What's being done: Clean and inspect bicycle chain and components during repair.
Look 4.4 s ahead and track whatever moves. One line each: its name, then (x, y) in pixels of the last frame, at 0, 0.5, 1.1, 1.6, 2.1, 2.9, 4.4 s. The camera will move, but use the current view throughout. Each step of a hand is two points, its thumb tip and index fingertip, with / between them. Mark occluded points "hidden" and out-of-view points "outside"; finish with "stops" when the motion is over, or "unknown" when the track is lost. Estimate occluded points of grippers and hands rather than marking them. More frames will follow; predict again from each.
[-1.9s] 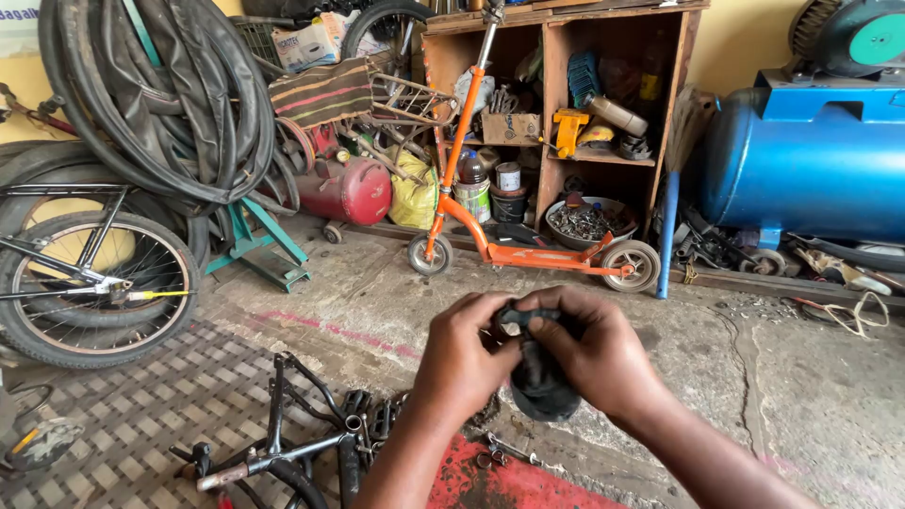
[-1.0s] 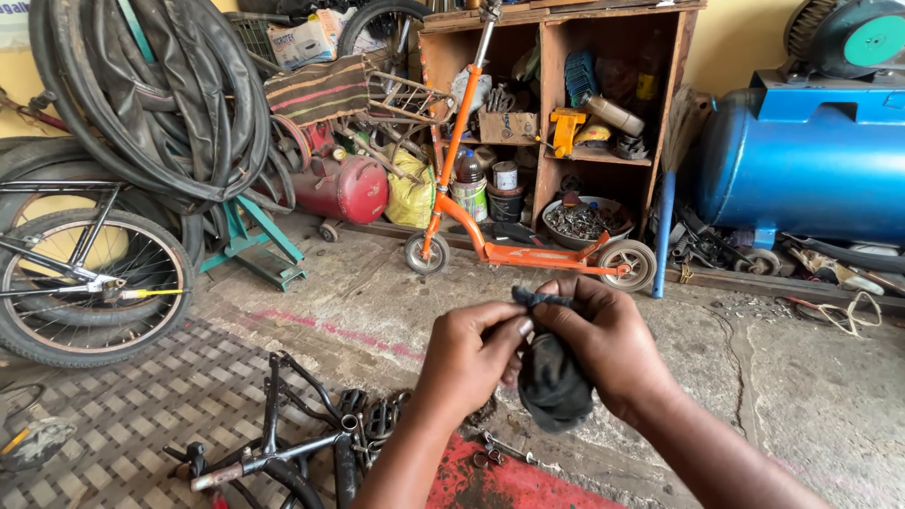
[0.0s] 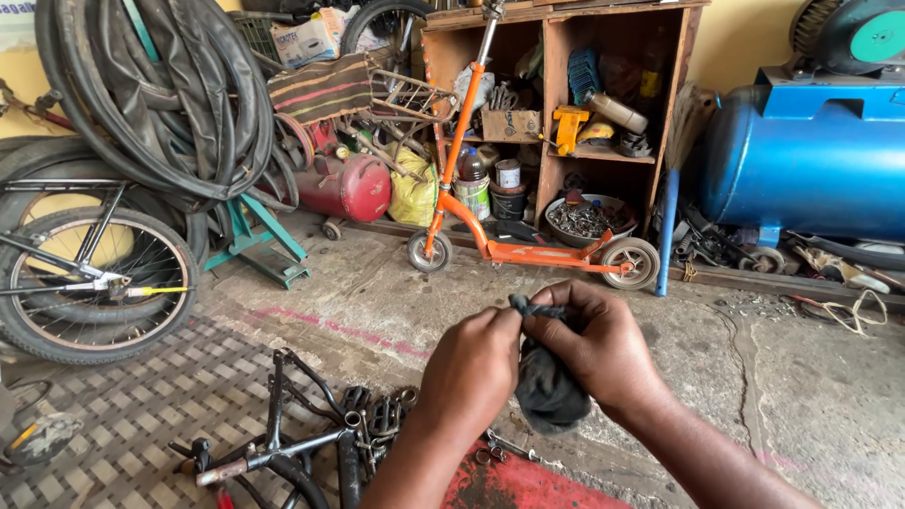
dark greasy rag: (549, 385) (552, 379) (552, 380) (550, 383) (593, 353) (518, 407) (591, 430)
thin metal ring: hidden (520, 325) hidden hidden (497, 330) (423, 357) hidden
left hand: (515, 326)/(511, 330) (522, 333)/(516, 352) (518, 323)/(513, 328) (515, 332)/(514, 351) (505, 321)/(520, 291) (424, 357)/(423, 362) (510, 446)/(493, 418)
right hand: (532, 323)/(532, 310) (537, 317)/(540, 309) (538, 318)/(542, 308) (531, 325)/(536, 315) (589, 283)/(585, 286) (475, 369)/(469, 355) (571, 393)/(576, 389)

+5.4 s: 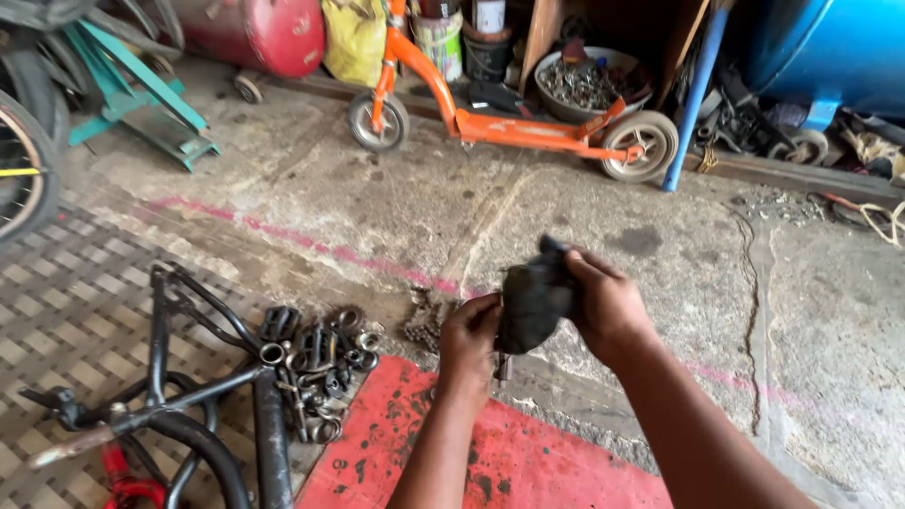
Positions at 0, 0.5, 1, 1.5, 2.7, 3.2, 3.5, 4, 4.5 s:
dark greasy rag: (534, 300) (515, 245) (439, 245) (487, 282) (485, 340) (540, 267) (462, 350) (451, 336) (511, 311)
long bolt with wedge nut: (502, 362) (523, 328) (434, 216) (440, 295) (441, 249) (440, 296) (429, 296) (406, 282) (447, 272)
left hand: (500, 308)/(503, 298) (511, 298)/(515, 274) (387, 243)/(449, 223) (409, 245)/(434, 239) (412, 221)/(450, 227) (341, 228)/(368, 232) (316, 226)/(353, 229) (284, 240)/(319, 230) (405, 253)/(411, 267)
right hand: (574, 251)/(553, 242) (526, 209)/(521, 203) (445, 280)/(439, 232) (504, 251)/(499, 248) (460, 257)/(459, 273) (590, 202)/(556, 203) (453, 289)/(458, 294) (455, 296)/(446, 282) (518, 246)/(501, 272)

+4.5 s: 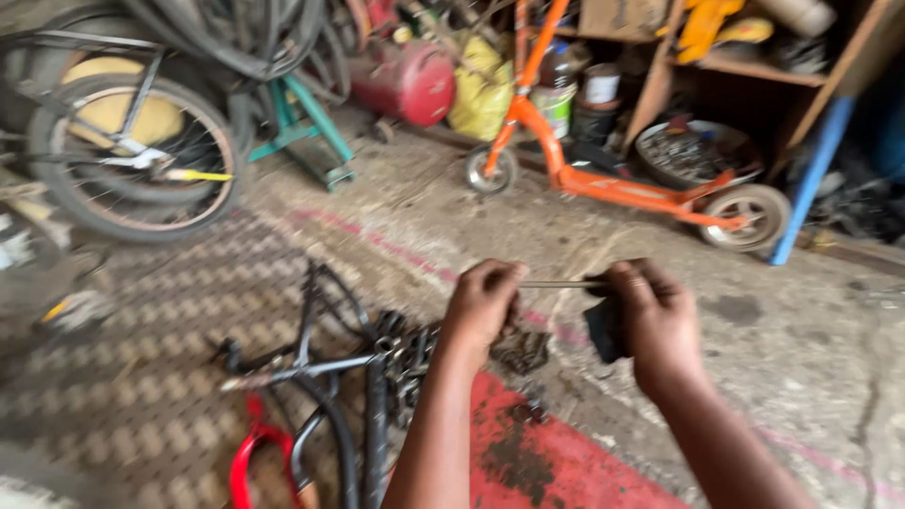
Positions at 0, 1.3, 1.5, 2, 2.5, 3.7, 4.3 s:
dark greasy rag: (607, 322) (566, 349) (597, 351) (629, 348) (612, 341) (561, 375) (512, 339)
metal headset ring nut: hidden hidden hidden hidden hidden (514, 287) (447, 236)
left hand: (521, 268)/(523, 281) (448, 406)/(436, 398) (503, 417)/(491, 399) (504, 397)/(506, 383) (514, 353)/(510, 345) (491, 268)/(534, 264) (411, 219)/(454, 216)
right hand: (618, 269)/(600, 290) (572, 310)/(567, 311) (607, 311)/(599, 312) (639, 311)/(631, 312) (633, 308)/(625, 305) (580, 272)/(573, 258) (592, 319)/(567, 311)

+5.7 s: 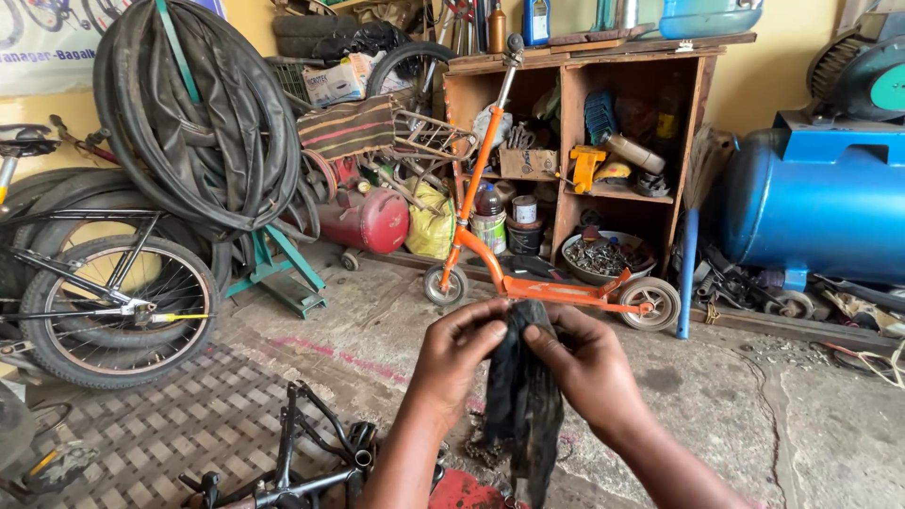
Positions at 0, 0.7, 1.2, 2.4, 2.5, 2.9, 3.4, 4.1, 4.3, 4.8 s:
dark greasy rag: (523, 389) (506, 349) (524, 359) (513, 367) (532, 352) (519, 360) (524, 372) (524, 394) (548, 381) (566, 453)
metal headset ring nut: hidden (538, 314) hidden hidden hidden hidden (527, 315) (533, 325) (494, 306) (494, 325)
left hand: (501, 328)/(506, 306) (485, 328)/(497, 320) (510, 323)/(505, 327) (502, 305)/(512, 308) (523, 317)/(524, 299) (503, 309)/(518, 308) (489, 304)/(509, 322) (530, 345)/(533, 311) (485, 304)/(504, 298) (482, 299)/(494, 344)
right hand: (526, 335)/(520, 336) (553, 315)/(556, 312) (531, 334)/(522, 331) (525, 350)/(522, 332) (532, 335)/(534, 321) (523, 348)/(525, 328) (538, 335)/(539, 328) (549, 325)/(541, 318) (563, 316)/(560, 316) (524, 355)/(504, 324)

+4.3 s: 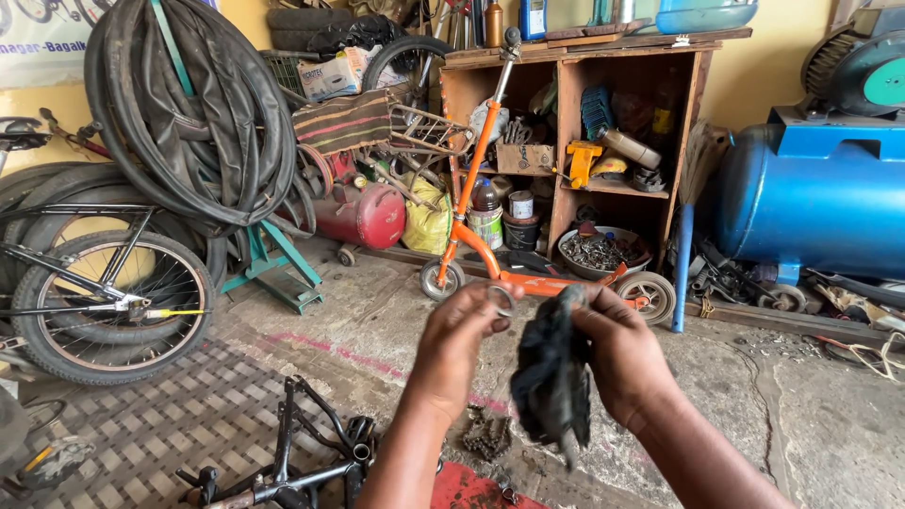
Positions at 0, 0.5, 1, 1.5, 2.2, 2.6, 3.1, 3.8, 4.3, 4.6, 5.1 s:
dark greasy rag: (553, 375) (572, 448) (525, 420) (564, 379) (554, 394) (549, 417) (509, 380) (552, 398) (532, 420) (548, 412) (525, 422)
metal headset ring nut: (499, 300) (499, 319) (505, 310) (494, 309) (527, 318) (505, 318) (472, 296) hidden hidden hidden hidden
left hand: (490, 297)/(509, 291) (486, 292)/(498, 338) (507, 318)/(517, 301) (489, 324)/(494, 284) (519, 332)/(523, 295) (493, 312)/(513, 303) (452, 294)/(477, 284) (508, 326)/(526, 318) (527, 337)/(532, 307) (539, 346)/(536, 305) (530, 349)/(536, 307)
right hand: (569, 309)/(565, 309) (530, 349)/(509, 318) (530, 354)/(506, 329) (556, 328)/(552, 320) (545, 321)/(538, 315) (542, 327)/(540, 327) (544, 373)/(533, 369) (532, 343)/(529, 327) (542, 334)/(558, 321) stops

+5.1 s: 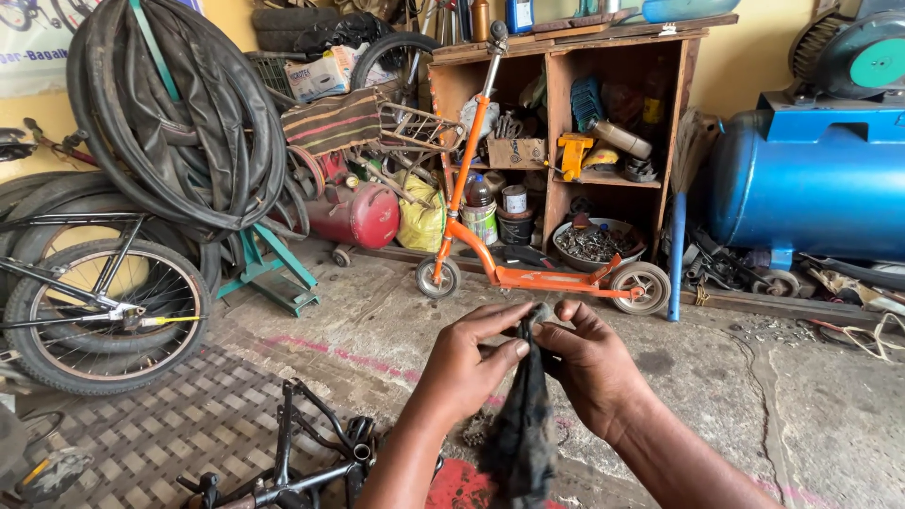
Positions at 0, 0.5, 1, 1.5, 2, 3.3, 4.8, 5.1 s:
dark greasy rag: (525, 418) (534, 414) (545, 405) (546, 418) (529, 419) (544, 421) (480, 392) (514, 392)
metal headset ring nut: hidden hidden (496, 312) (508, 321) (519, 326) hidden hidden hidden
left hand: (527, 345)/(531, 302) (523, 334)/(522, 307) (475, 318)/(498, 291) (497, 326)/(511, 301) (518, 345)/(525, 310) (525, 352)/(530, 308) (380, 472)/(378, 485) (366, 458)/(368, 455)
right hand: (540, 329)/(559, 316) (543, 327)/(560, 315) (559, 314)/(554, 305) (525, 336)/(523, 322) (530, 335)/(540, 309) (540, 330)/(559, 311) (508, 332)/(508, 325) (536, 331)/(534, 328)

